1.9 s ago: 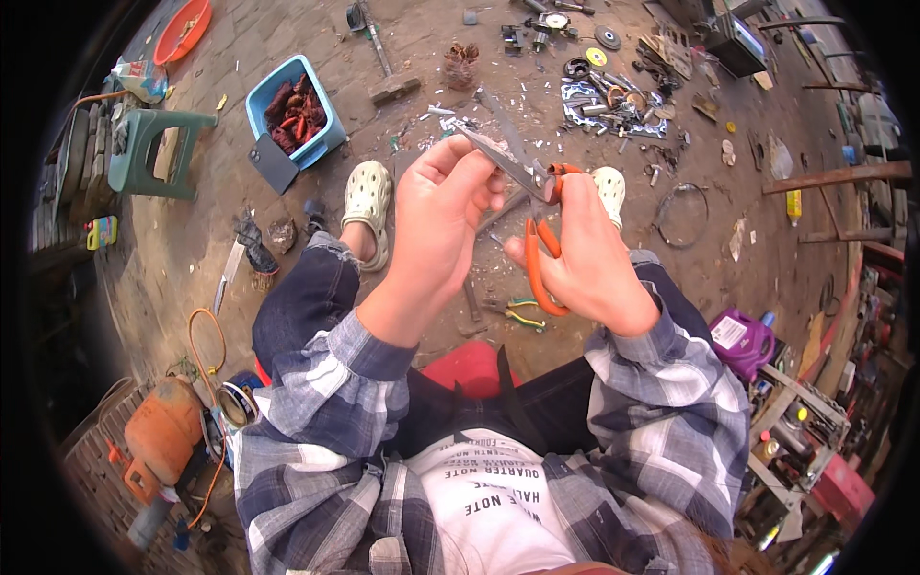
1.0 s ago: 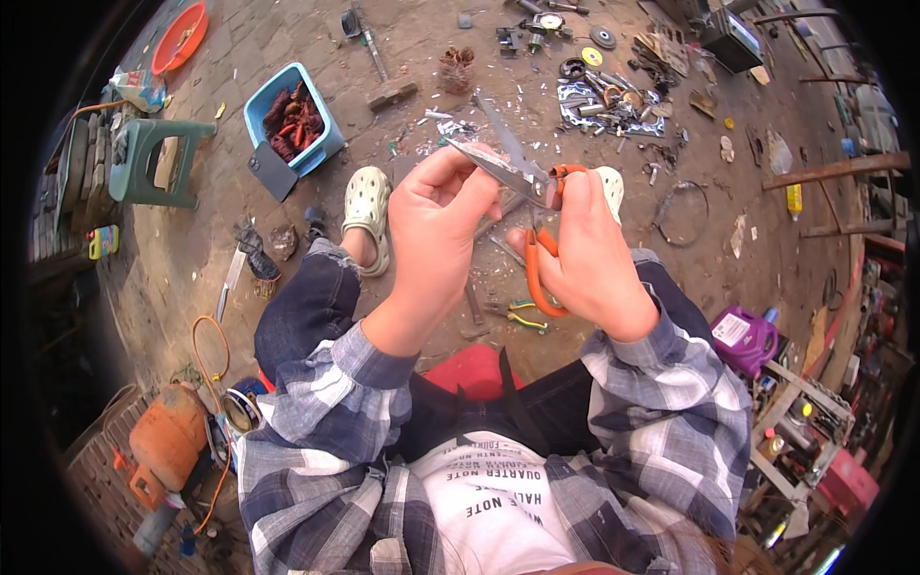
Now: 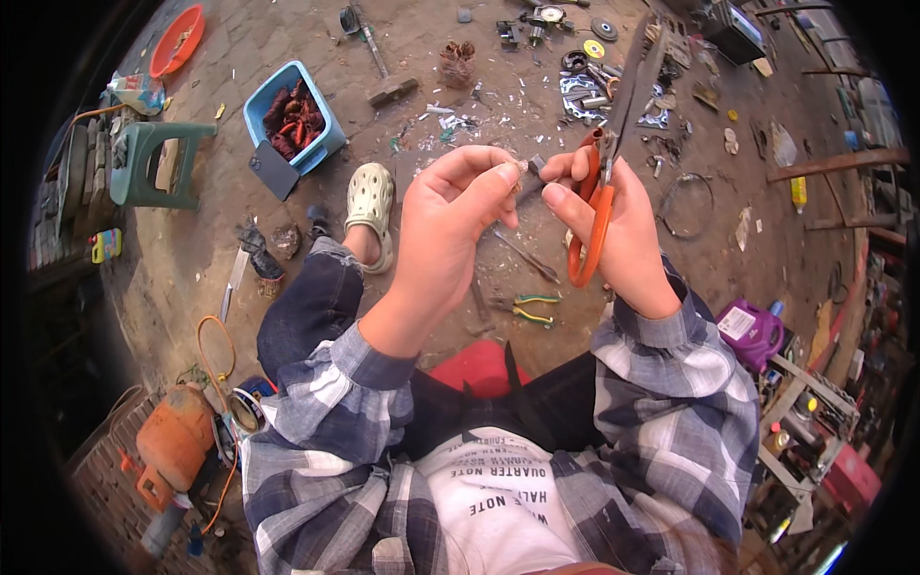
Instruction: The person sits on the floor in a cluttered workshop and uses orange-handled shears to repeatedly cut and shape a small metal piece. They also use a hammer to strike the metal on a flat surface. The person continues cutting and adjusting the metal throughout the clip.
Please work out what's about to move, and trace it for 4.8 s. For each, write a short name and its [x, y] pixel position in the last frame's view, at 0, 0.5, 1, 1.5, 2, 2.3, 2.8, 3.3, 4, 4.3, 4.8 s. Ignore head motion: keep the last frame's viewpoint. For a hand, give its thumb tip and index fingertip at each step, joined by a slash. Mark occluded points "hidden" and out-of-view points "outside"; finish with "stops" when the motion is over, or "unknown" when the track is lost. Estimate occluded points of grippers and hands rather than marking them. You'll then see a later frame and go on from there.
orange-handled shears: [609, 152] [623, 148] [633, 151] [644, 153] [640, 150] [591, 166] [542, 187] [553, 173] [541, 180] [534, 184] [533, 181]
small metal piece: [519, 167] [541, 184] [550, 189] [544, 187] [539, 183] [518, 168] hidden hidden hidden hidden hidden
left hand: [503, 168]/[513, 164] [540, 195]/[536, 174] [532, 200]/[540, 185] [531, 198]/[530, 182] [530, 196]/[523, 183] [507, 183]/[505, 167] [484, 185]/[482, 160] [486, 162]/[483, 145] [487, 169]/[481, 146] stops
right hand: [543, 191]/[571, 175] [569, 182]/[578, 171] [571, 188]/[581, 169] [558, 193]/[585, 171] [552, 191]/[581, 171] [528, 204]/[580, 159] [506, 245]/[558, 178] [517, 214]/[573, 168] [506, 213]/[569, 173] [497, 226]/[557, 171] [502, 215]/[559, 162]

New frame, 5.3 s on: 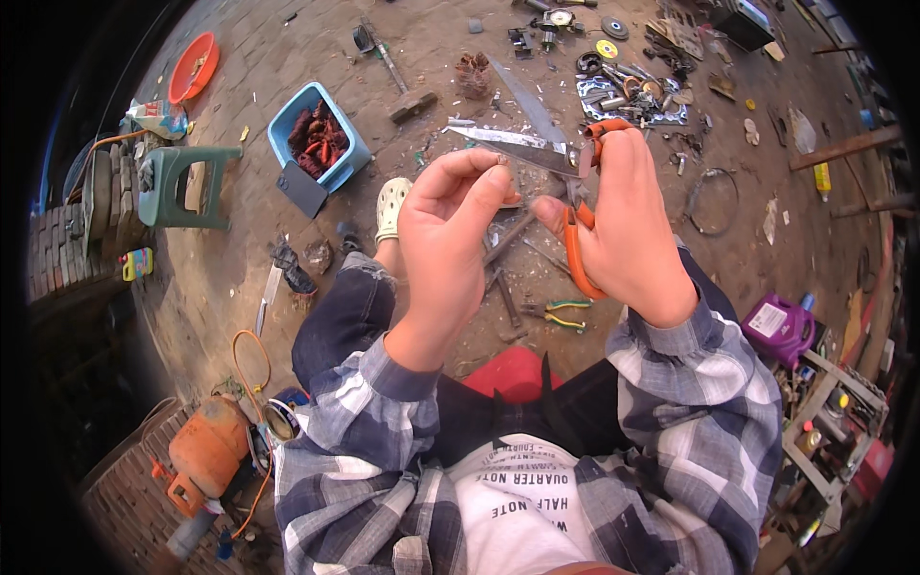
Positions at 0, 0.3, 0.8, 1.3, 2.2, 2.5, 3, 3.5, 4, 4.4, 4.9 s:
orange-handled shears: [576, 168] [556, 187] [624, 145] [618, 142] [624, 165] [623, 152] [630, 144] [583, 205] [589, 200] stops
small metal piece: [503, 161] [515, 167] [534, 178] [543, 184] [545, 185] [542, 190] [535, 184] [504, 199] [503, 193] [502, 187] hidden
left hand: [500, 177]/[496, 160] [504, 184]/[498, 163] [526, 191]/[523, 173] [534, 199]/[528, 186] [533, 200]/[528, 189] [532, 204]/[529, 192] [535, 196]/[532, 180] [517, 218]/[512, 187] [505, 231]/[509, 193] [505, 208]/[502, 177] [501, 206]/[502, 182]
right hand: [543, 204]/[596, 153] [534, 214]/[585, 161] [558, 184]/[574, 162] [555, 187]/[571, 165] [551, 198]/[580, 169] [552, 200]/[581, 171] [551, 189]/[579, 165] [557, 243]/[607, 175] [566, 231]/[608, 164] [562, 233]/[610, 165] [560, 226]/[605, 166]

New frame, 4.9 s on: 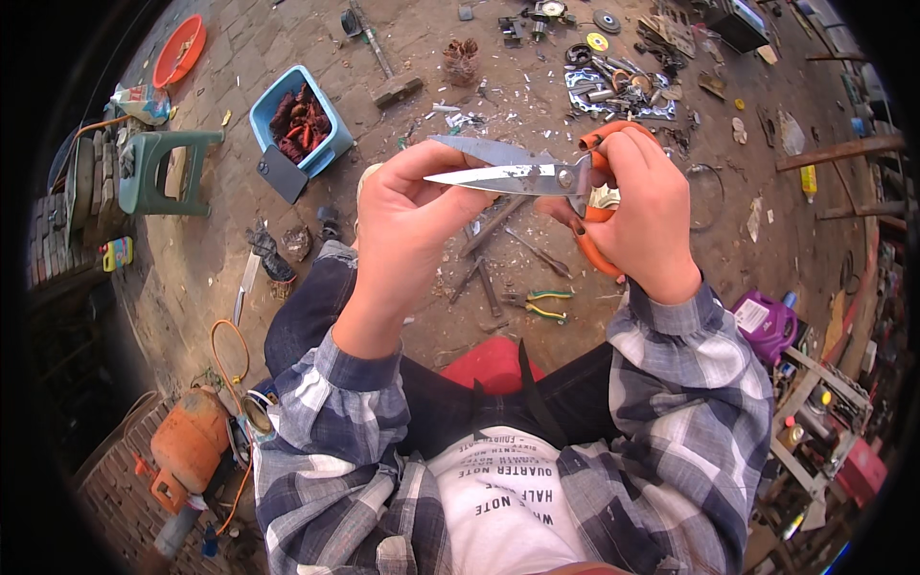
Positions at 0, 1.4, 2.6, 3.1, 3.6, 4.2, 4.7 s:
orange-handled shears: [574, 180] [571, 177] [543, 188] [549, 185] [547, 189] [547, 191] [604, 151]
left hand: [486, 189]/[487, 164] [486, 176]/[495, 155] [481, 187]/[478, 176] [482, 194]/[489, 184] [482, 191]/[485, 182] [485, 185]/[485, 177] [487, 167]/[474, 148]
right hand: [546, 211]/[594, 151] [544, 211]/[593, 150] [515, 234]/[557, 175] [519, 226]/[561, 172] [516, 236]/[564, 186] [511, 232]/[565, 195] [577, 166]/[572, 189]

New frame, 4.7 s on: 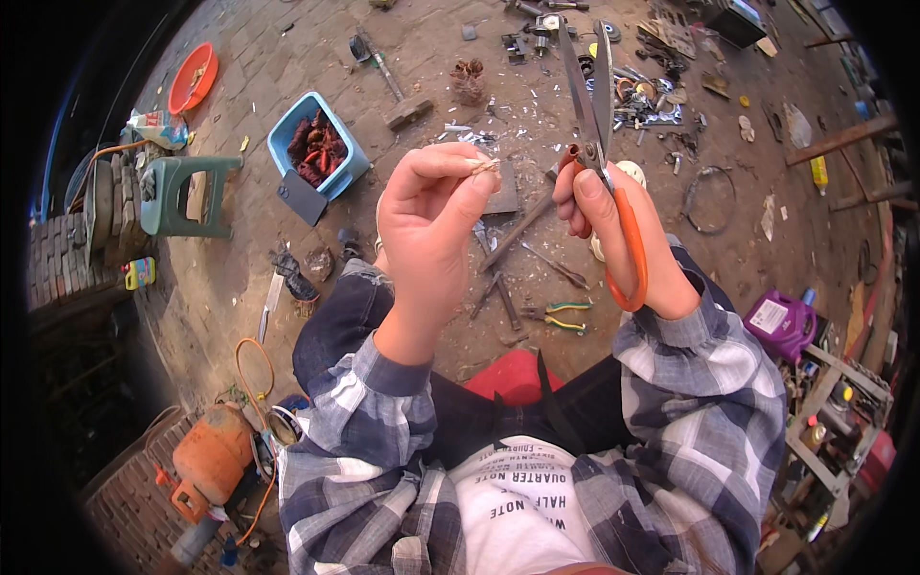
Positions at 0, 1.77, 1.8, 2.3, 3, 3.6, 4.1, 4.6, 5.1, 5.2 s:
orange-handled shears: [597, 161] [545, 189] [545, 192] [544, 192] [549, 186] [616, 140] [663, 134] [658, 135] [643, 138] [651, 136]
small metal piece: [484, 167] hidden hidden hidden hidden [537, 182] stops
left hand: [486, 185]/[473, 168] [493, 174]/[483, 166] [494, 175]/[485, 167] [487, 171]/[477, 161] [493, 176]/[484, 161] [519, 188]/[525, 175] [521, 186]/[518, 175] [526, 189]/[520, 179] stops
right hand: [569, 177]/[571, 199] [516, 222]/[557, 182] [515, 222]/[556, 187] [513, 231]/[551, 182] [521, 223]/[565, 167] [561, 178]/[561, 170] [569, 177]/[589, 149] [561, 182]/[587, 162] [546, 196]/[573, 165] [546, 192]/[575, 163]

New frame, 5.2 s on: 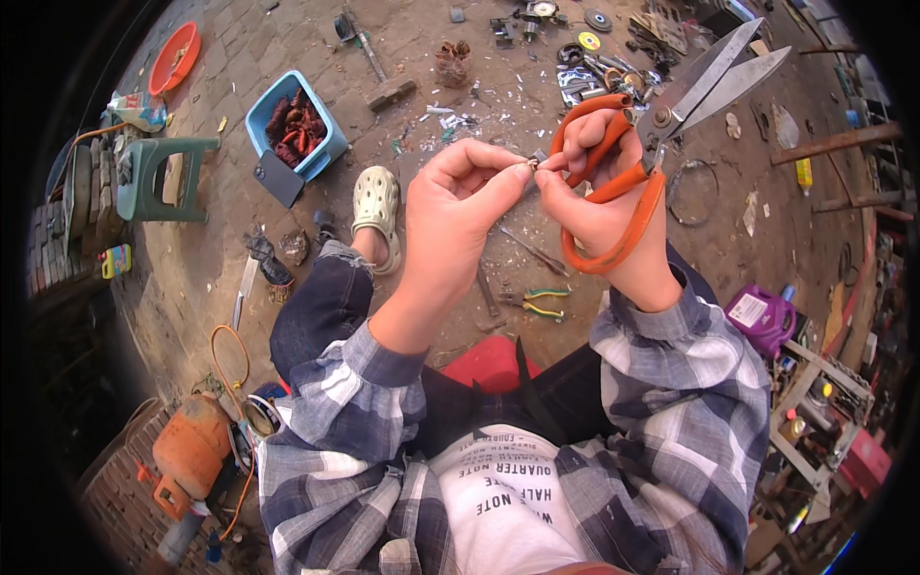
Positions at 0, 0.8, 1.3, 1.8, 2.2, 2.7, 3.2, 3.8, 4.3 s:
orange-handled shears: [653, 126] [531, 160] [530, 157] [530, 157] [533, 157] [534, 155] [566, 148] [587, 133] [543, 158]
small metal piece: [532, 164] [467, 131] [473, 134] hidden hidden hidden [477, 129] [512, 144] [489, 136]
left hand: [521, 173]/[516, 166] [463, 151]/[444, 131] [466, 156]/[456, 131] [466, 154]/[459, 134] [469, 151]/[465, 134] [466, 153]/[460, 135] [470, 143]/[464, 126] [500, 164]/[497, 139] [479, 160]/[475, 131]
right hand: [541, 177]/[572, 148] [498, 214]/[557, 148] [500, 204]/[560, 140] [501, 208]/[558, 146] [506, 212]/[552, 143] [508, 202]/[554, 136] [515, 186]/[555, 161] [521, 172]/[549, 147] [509, 205]/[563, 134]

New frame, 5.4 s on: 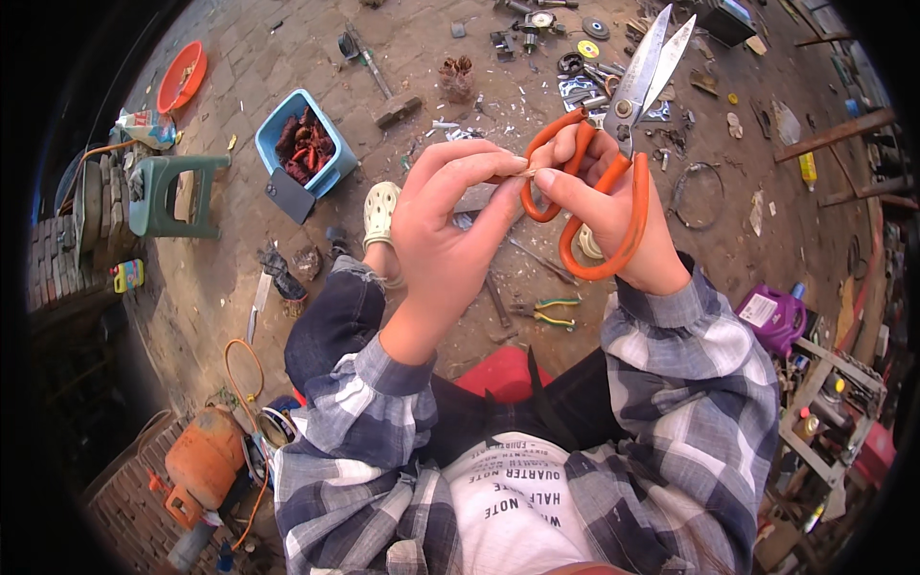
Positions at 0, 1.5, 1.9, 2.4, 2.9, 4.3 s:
orange-handled shears: [617, 129] [546, 170] [535, 190] [535, 185] [529, 188] [541, 153]
small metal piece: [528, 172] [508, 168] hidden hidden hidden [484, 165]
left hand: [515, 187]/[514, 164] [498, 192]/[491, 182] [480, 177]/[468, 167] [474, 170]/[458, 155] [474, 172]/[443, 164] [482, 174]/[436, 170]
right hand: [548, 173]/[555, 167] [509, 209]/[560, 165] [504, 245]/[541, 179] [504, 243]/[551, 177] [499, 244]/[544, 176] [518, 162]/[532, 200]

